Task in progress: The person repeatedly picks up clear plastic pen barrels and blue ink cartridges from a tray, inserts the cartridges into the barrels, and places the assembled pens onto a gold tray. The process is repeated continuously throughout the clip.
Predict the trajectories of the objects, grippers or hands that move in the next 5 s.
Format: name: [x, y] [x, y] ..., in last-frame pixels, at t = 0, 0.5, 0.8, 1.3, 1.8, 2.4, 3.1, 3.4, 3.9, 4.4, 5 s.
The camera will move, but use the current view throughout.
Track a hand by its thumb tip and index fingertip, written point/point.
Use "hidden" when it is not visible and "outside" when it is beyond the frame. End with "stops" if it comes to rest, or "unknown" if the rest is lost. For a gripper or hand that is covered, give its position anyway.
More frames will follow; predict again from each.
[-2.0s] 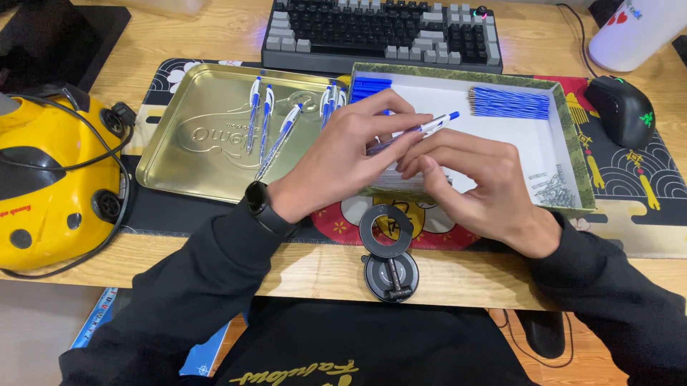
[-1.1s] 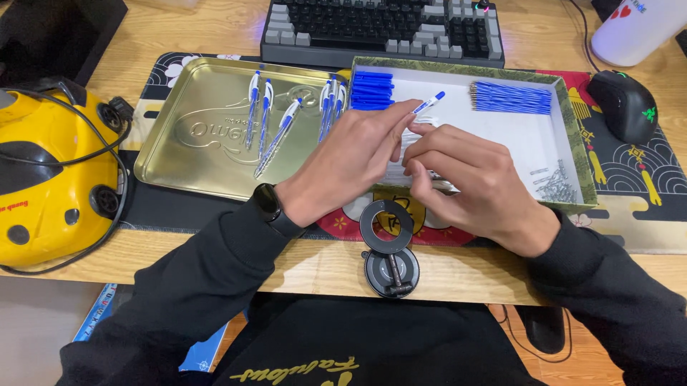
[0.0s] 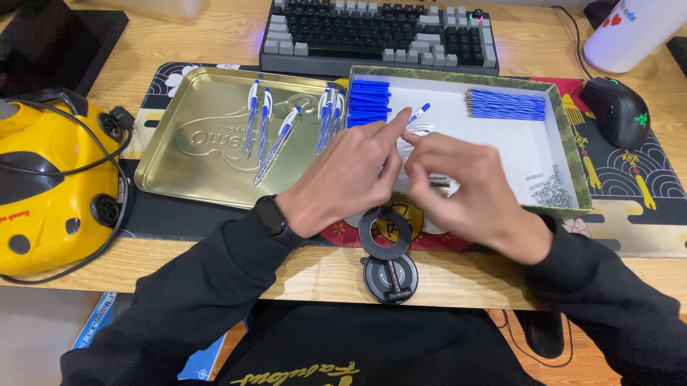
clear pen barrel with white clip: [407, 124] [413, 127] [411, 131] [405, 134] [385, 147] [385, 151] [397, 158] [389, 152] [376, 143] [363, 133] [304, 94]
blue pen plunger: [425, 107] [444, 122] [443, 129] [448, 130] [444, 146] [437, 156] [436, 175] [463, 185] [473, 188] [497, 139] [411, 115]
blue ink cartridge: hidden hidden hidden hidden hidden hidden hidden hidden [415, 160] [417, 131] [357, 80]
left hand: [394, 153]/[413, 108] [398, 137]/[422, 114] [411, 137]/[421, 123] [419, 138]/[413, 127] [425, 151]/[379, 159] [425, 157]/[377, 159] [413, 159]/[399, 155] [408, 154]/[392, 162] [406, 163]/[407, 149] [385, 127]/[381, 126] [327, 86]/[322, 91]
right hand: [410, 166]/[418, 189] [446, 101]/[447, 164] [443, 105]/[463, 163] [452, 110]/[478, 158] [441, 136]/[477, 175] [433, 143]/[467, 181] [443, 159]/[451, 184] [430, 155]/[469, 180] [420, 167]/[416, 153] [465, 94]/[458, 107] [415, 113]/[404, 102]

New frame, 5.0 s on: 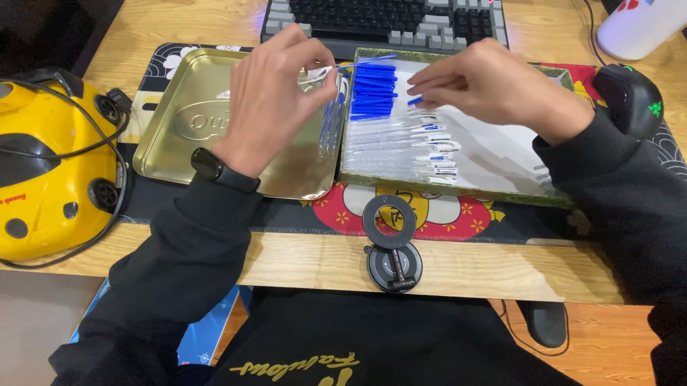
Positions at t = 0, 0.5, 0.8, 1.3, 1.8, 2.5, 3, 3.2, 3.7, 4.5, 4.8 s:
clear pen barrel with white clip: [307, 77] [304, 77] [304, 79] [304, 80] [325, 100] [315, 98] [307, 100] [310, 101] [367, 123] [342, 131] [339, 128]
blue pen plunger: [418, 101] [428, 101] [406, 73] hidden hidden hidden hidden hidden hidden hidden hidden
blue ink cartridge: [363, 62] [360, 60] [362, 58] [356, 60] [373, 88] [398, 98] [513, 101] [521, 108] [476, 116] [516, 124] [511, 105]
left hand: [331, 68]/[326, 74] [326, 68]/[324, 73] [328, 69]/[324, 73] [331, 69]/[322, 75] [357, 89]/[351, 85] [355, 95]/[350, 91] [348, 101]/[353, 99] [356, 100]/[354, 102] [409, 133]/[409, 98] [408, 130]/[403, 124] [400, 126]/[392, 126]
right hand: [422, 99]/[411, 87] [423, 110]/[420, 108] [389, 79]/[390, 73] [362, 68]/[366, 60] [383, 99]/[388, 94] [421, 108]/[424, 109] [540, 115]/[545, 116] [542, 122]/[545, 126] [498, 135]/[492, 132] [529, 133]/[531, 127] [526, 124]/[532, 125]

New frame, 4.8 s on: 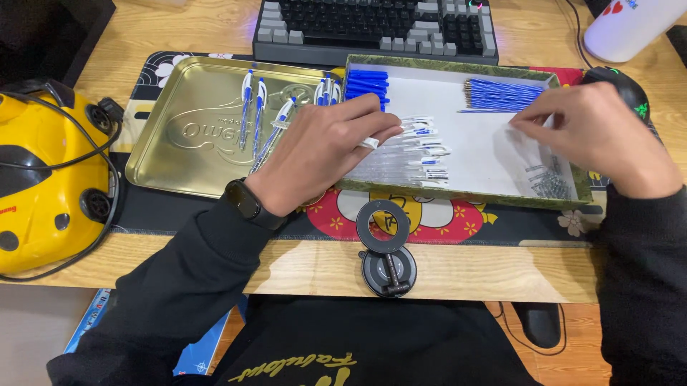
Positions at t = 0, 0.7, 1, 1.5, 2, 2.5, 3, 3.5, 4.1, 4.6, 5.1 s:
clear pen barrel with white clip: [331, 135] [334, 139] [377, 149] [388, 151] [423, 149] [427, 155] [431, 160] hidden hidden hidden hidden
small metal spring: hidden hidden hidden [415, 154] [501, 143] [537, 172] hidden hidden hidden hidden hidden
clear pen barrel with white clip: [273, 136] [273, 136] [273, 136] [273, 136] [273, 136] [273, 136] [273, 136] [273, 136] [289, 107] [313, 100] [351, 83]
blue pen plunger: [293, 99] [293, 99] [293, 99] [293, 99] [293, 99] [293, 99] [293, 99] [293, 99] [294, 96] [322, 88] [365, 75]
left hand: [392, 132]/[384, 132] [399, 139]/[421, 74] [378, 147]/[416, 57] [444, 159]/[436, 48] [440, 156]/[445, 88] [457, 165]/[463, 139] [465, 147]/[477, 94] [407, 94]/[425, 77] [289, 109]/[287, 97] [317, 107]/[310, 112] [357, 90]/[362, 69]
right hand: [516, 128]/[522, 129] [499, 119]/[495, 116] [424, 178]/[407, 146] [426, 162]/[433, 148] [513, 149]/[515, 145] [547, 180]/[546, 182] [465, 120]/[461, 114] [433, 138]/[419, 129] [435, 132]/[416, 126] [438, 130]/[417, 125] [443, 120]/[414, 115]

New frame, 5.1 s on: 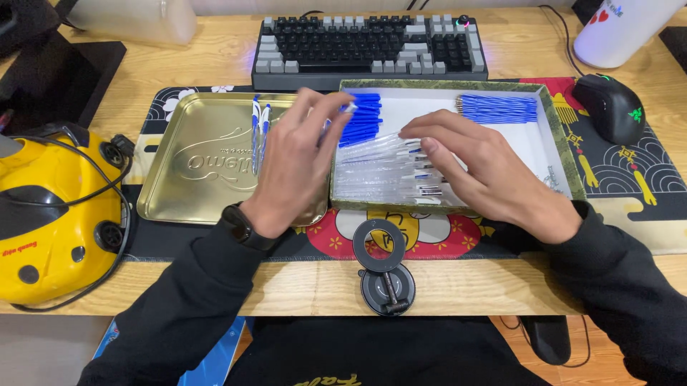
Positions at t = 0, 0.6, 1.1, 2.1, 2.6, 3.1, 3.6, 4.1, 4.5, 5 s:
clear pen barrel with white clip: [335, 118] [372, 150] [383, 138] [384, 132] [382, 130] [396, 143] [390, 145] [395, 148] [397, 154] [400, 159]
blue pen plunger: [351, 106] [408, 127] [410, 117] [399, 120] [397, 117] [427, 119] [430, 126] [435, 131] [435, 137] [442, 137]
left hand: [347, 118]/[351, 98] [388, 154]/[390, 127] [381, 151]/[395, 124] [371, 156]/[389, 130] [369, 153]/[390, 127] [390, 151]/[405, 120] [366, 143]/[412, 123] [374, 157]/[418, 125] [393, 159]/[412, 134] [381, 162]/[413, 142]
right hand: [427, 144]/[402, 139] [385, 182]/[379, 188] [388, 171]/[395, 184] [376, 179]/[393, 194] [373, 178]/[390, 195] [442, 102]/[448, 149] [429, 115]/[450, 157] [443, 116]/[485, 147] [450, 118]/[493, 149] [463, 120]/[493, 148]

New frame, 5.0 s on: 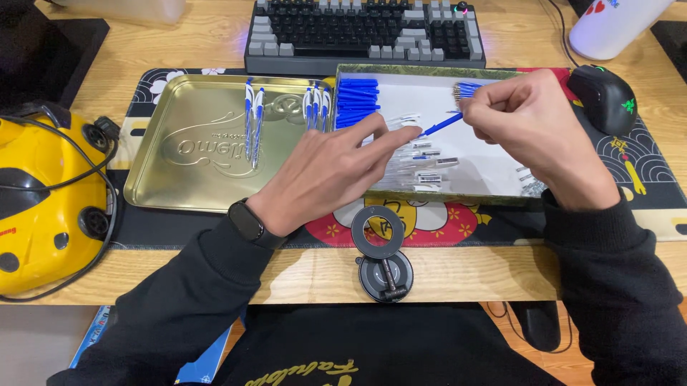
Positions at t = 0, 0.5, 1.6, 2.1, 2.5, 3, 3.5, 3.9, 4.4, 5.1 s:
clear pen barrel with white clip: [401, 146] [399, 149] [399, 146] [396, 149] [400, 155] [396, 155] [395, 155] [390, 146] [345, 135] [344, 132]
blue pen plunger: [443, 124] [446, 129] [432, 122] [431, 119] [382, 84] [359, 90] [354, 92] hidden hidden hidden
left hand: [380, 149]/[414, 129] [388, 156]/[395, 140] [381, 154]/[390, 145] [379, 154]/[386, 148] [381, 162]/[393, 151] [381, 161]/[387, 151] [380, 160]/[385, 151] [373, 155]/[383, 140] [347, 132]/[388, 127] [361, 135]/[378, 124]
right hand: [463, 107]/[494, 136] [471, 116]/[490, 141] [442, 130]/[438, 122] [447, 128]/[449, 126] [396, 87]/[396, 84] [372, 89]/[366, 86] [362, 92]/[364, 87] [369, 84]/[385, 101] [395, 145]/[388, 140] [422, 132]/[423, 141]

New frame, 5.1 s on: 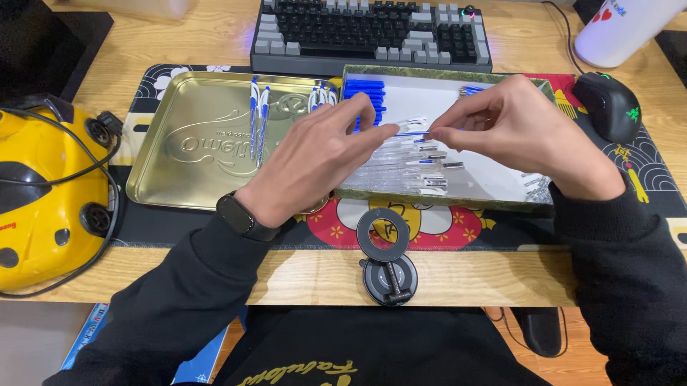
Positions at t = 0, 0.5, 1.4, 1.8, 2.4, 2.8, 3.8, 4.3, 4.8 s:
clear pen barrel with white clip: [354, 133] [359, 148] stops
blue ink cartridge: [408, 134] [407, 140] [410, 141] [414, 143] [496, 133] [498, 122] [494, 118] [493, 117] [484, 116]
left hand: [371, 137]/[389, 126] [380, 146]/[379, 135] [378, 147]/[376, 139] [380, 151]/[367, 147] [378, 146]/[365, 147] [376, 144]/[361, 149] [378, 144]/[358, 148] stops
right hand: [432, 135]/[432, 144] [446, 140]/[437, 146] [453, 140]/[446, 146] [455, 140]/[447, 148] [529, 131]/[526, 133] [531, 116]/[527, 118] [506, 122]/[502, 115] [520, 120]/[518, 122] [493, 123]/[488, 118]

